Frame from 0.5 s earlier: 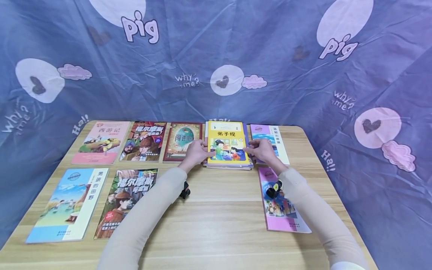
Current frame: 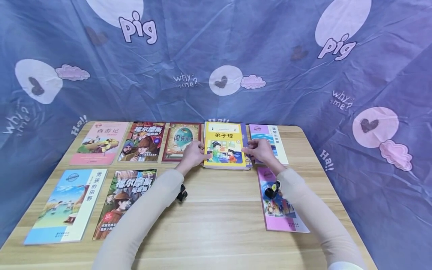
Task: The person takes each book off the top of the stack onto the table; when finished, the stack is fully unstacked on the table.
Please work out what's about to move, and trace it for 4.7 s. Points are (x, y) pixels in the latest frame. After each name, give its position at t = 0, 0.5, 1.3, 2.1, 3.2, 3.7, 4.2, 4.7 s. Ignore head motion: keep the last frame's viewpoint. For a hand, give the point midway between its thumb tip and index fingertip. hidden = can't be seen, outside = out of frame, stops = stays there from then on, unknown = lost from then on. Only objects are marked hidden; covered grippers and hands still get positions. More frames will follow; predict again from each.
yellow picture book: (225, 145) (224, 146) (209, 156) (178, 200) stops
purple art book: (244, 143) (244, 143) (244, 143) (227, 148) (227, 148) (231, 153) (241, 183) (235, 213)
left hand: (212, 152) (213, 152) (195, 163) (158, 214) (204, 154) (212, 159) stops
right hand: (250, 147) (249, 147) (250, 147) (250, 148) (254, 146) (263, 151) (276, 175) (268, 206)

